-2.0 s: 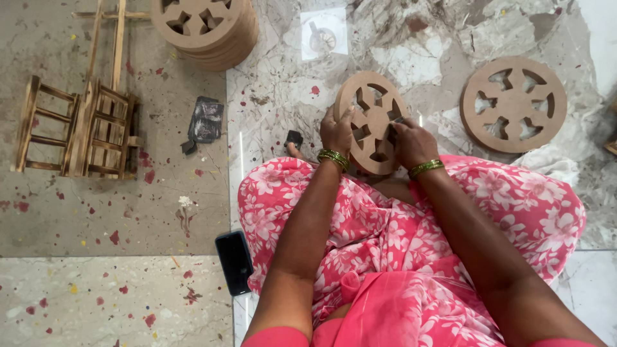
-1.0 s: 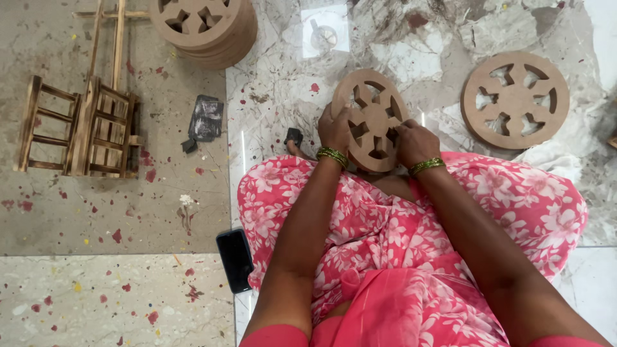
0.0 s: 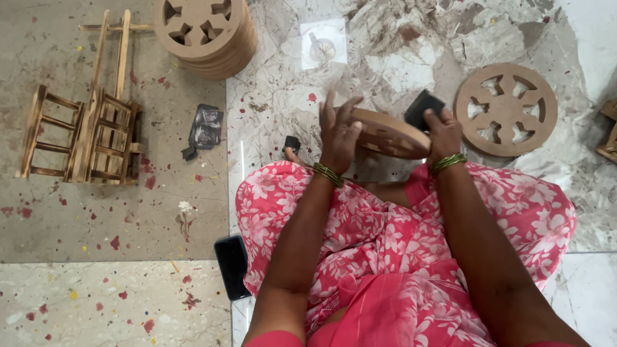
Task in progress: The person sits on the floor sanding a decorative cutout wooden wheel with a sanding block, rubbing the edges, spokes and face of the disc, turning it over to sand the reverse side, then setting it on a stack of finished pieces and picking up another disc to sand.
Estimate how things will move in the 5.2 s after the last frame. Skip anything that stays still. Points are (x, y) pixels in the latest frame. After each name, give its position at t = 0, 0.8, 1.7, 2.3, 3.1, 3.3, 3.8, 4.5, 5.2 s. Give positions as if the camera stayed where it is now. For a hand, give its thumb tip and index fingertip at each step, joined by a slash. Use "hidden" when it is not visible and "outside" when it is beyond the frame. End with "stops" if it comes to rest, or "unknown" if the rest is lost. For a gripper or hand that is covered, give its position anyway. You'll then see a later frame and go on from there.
cutout wooden wheel: (388, 134) (374, 135) stops
black sanding block: (423, 110) (378, 106) (382, 106) (388, 113) (394, 116) (378, 123) (382, 124) (384, 124) (394, 121)
left hand: (359, 124)/(358, 98) (362, 132)/(353, 102) (361, 141)/(353, 106) (361, 140)/(350, 105) stops
right hand: (428, 110)/(424, 105) (383, 119)/(379, 110) (378, 120)/(376, 112) (387, 123)/(386, 116) (391, 125)/(394, 119) (379, 138)/(381, 130) (383, 134)/(385, 131) (383, 133)/(384, 123) (393, 127)/(396, 120)

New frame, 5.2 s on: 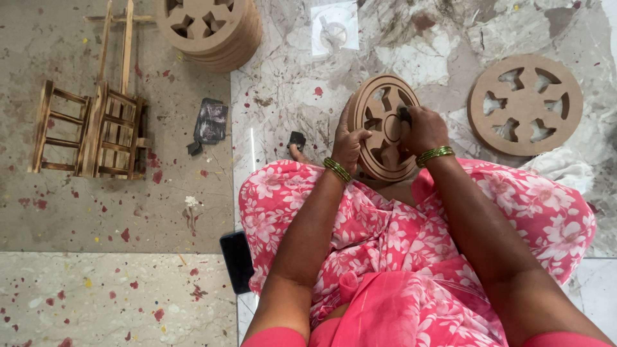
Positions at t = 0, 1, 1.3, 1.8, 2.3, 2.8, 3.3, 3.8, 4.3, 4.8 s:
black sanding block: (404, 115) (392, 122) (397, 119) (396, 119) (391, 121) (387, 122) (382, 123) (384, 121) (388, 122) (406, 117)
left hand: (367, 133)/(355, 97) (367, 132)/(353, 96) (366, 133)/(354, 97) (366, 134)/(353, 96) (366, 132)/(353, 97) (365, 131)/(353, 96) (365, 130)/(352, 95) (366, 130)/(352, 94) (367, 130)/(352, 94) (359, 115)/(348, 104)
right hand: (403, 122)/(406, 114) (393, 131)/(397, 125) (397, 124)/(401, 119) (396, 125)/(400, 120) (391, 128)/(394, 129) (386, 137)/(389, 130) (384, 142)/(385, 129) (386, 141)/(387, 128) (388, 138)/(390, 131) (406, 124)/(408, 116)

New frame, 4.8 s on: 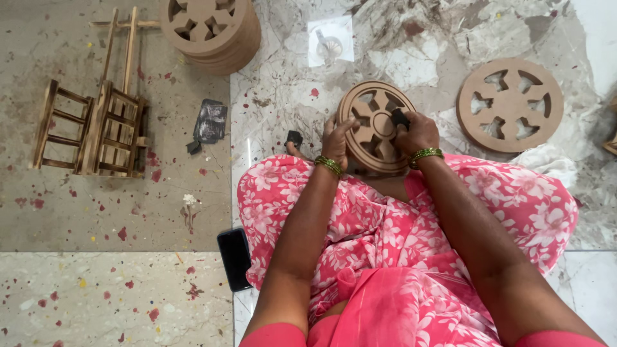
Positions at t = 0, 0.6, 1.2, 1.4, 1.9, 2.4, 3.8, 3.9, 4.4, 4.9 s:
cutout wooden wheel: (378, 127) (377, 113) (369, 129) (369, 130) (373, 128) (373, 127) (374, 127) (376, 126) stops
black sanding block: (399, 119) (400, 108) (372, 107) (366, 108) (367, 109) (376, 110) (387, 116) (385, 116) (386, 113) (385, 111)
left hand: (353, 116)/(343, 107) (367, 120)/(353, 98) (342, 112)/(356, 113) (335, 118)/(350, 113) (344, 114)/(355, 112) (345, 115)/(358, 114) (348, 116)/(360, 112) (351, 116)/(362, 111) (354, 116)/(363, 110) (356, 118)/(365, 107)
right hand: (400, 126)/(401, 118) (396, 116)/(399, 108) (377, 127)/(369, 109) (369, 131)/(359, 112) (370, 135)/(360, 114) (373, 136)/(369, 114) (382, 144)/(378, 115) (384, 138)/(378, 112) stops

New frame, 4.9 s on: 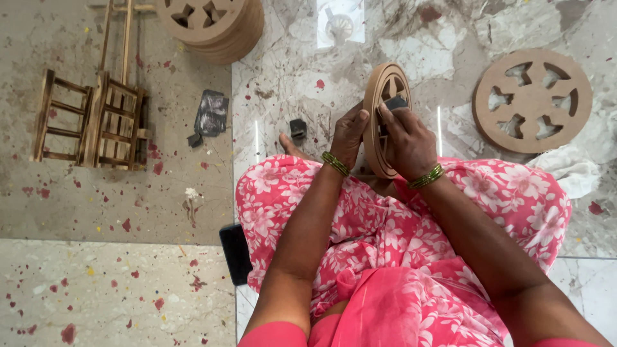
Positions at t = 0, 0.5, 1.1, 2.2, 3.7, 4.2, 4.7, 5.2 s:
cutout wooden wheel: (388, 120) (386, 120) (388, 122) (390, 122) (394, 121) (384, 114) (374, 109) (369, 107)
black sanding block: (394, 105) (386, 118) (374, 130) (370, 134) (385, 119) (376, 145) (373, 157) (379, 160)
left hand: (364, 111)/(373, 100) (346, 102)/(369, 108) (346, 107)/(368, 112) (349, 110)/(366, 117) (355, 111)/(372, 115) (344, 112)/(359, 112) (333, 102)/(347, 100) (323, 94)/(335, 92)
right hand: (392, 131)/(382, 106) (386, 128)/(384, 118) (366, 139)/(376, 136) (363, 143)/(368, 140) (374, 120)/(377, 116) (369, 143)/(369, 137) (370, 155)/(366, 150) (376, 159)/(375, 158)

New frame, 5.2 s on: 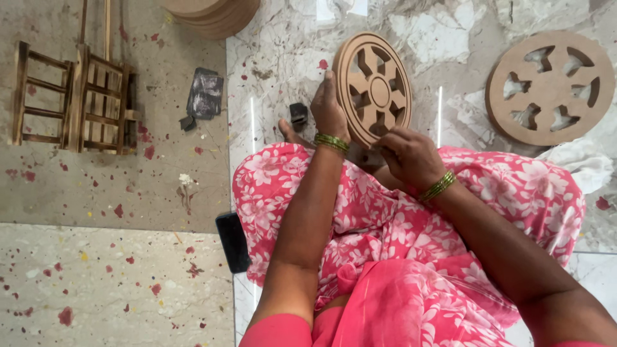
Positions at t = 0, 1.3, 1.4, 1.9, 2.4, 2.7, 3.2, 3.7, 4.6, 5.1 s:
cutout wooden wheel: (374, 92) (387, 77) (388, 78) (379, 73) (369, 76) (373, 78) (368, 80) (358, 77) (360, 77) (381, 98)
black sanding block: (383, 149) (383, 119) (382, 121) (384, 127) (414, 112) (402, 122) (398, 125) (401, 112) (400, 111) (453, 73)
left hand: (326, 76)/(338, 74) (352, 97)/(369, 96) (354, 97)/(369, 99) (342, 89)/(356, 79) (331, 77)/(341, 72) (330, 75)/(345, 77) (323, 75)/(340, 83) (314, 82)/(334, 82) (314, 80)/(334, 88) (352, 108)/(338, 117)
right hand: (380, 148)/(379, 147) (378, 118)/(379, 114) (380, 124)/(379, 119) (384, 132)/(380, 122) (408, 120)/(406, 111) (395, 126)/(393, 118) (399, 125)/(393, 125) (394, 119)/(401, 112) (396, 114)/(400, 107) (447, 69)/(453, 49)

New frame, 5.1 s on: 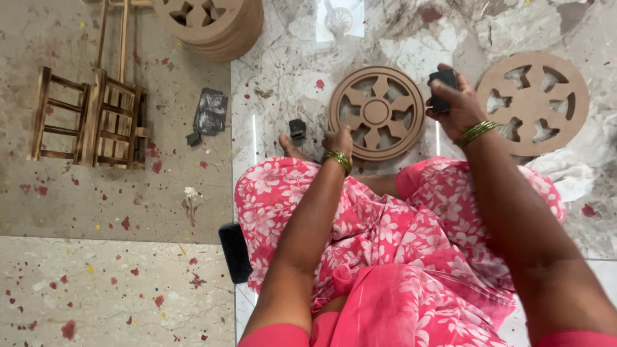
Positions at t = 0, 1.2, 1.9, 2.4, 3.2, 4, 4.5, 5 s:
cutout wooden wheel: (376, 113) (382, 133) (386, 141) (374, 135) (368, 139) (361, 135) stops
black sanding block: (442, 90) (400, 86) (369, 102) (391, 120) (383, 121) (371, 121) (375, 128) (376, 128)
left hand: (349, 123)/(335, 132) (366, 146)/(352, 106) (364, 160)/(354, 113) (383, 120)/(399, 86) (382, 126)/(382, 122) (379, 133)/(379, 125) (378, 137)/(381, 131) (378, 132)/(379, 126)
right hand: (435, 86)/(441, 67) (393, 104)/(387, 97) (372, 111)/(365, 103) (386, 126)/(384, 119) (406, 131)/(406, 117) (398, 132)/(397, 117) (407, 110)/(402, 100) (399, 110)/(402, 92)

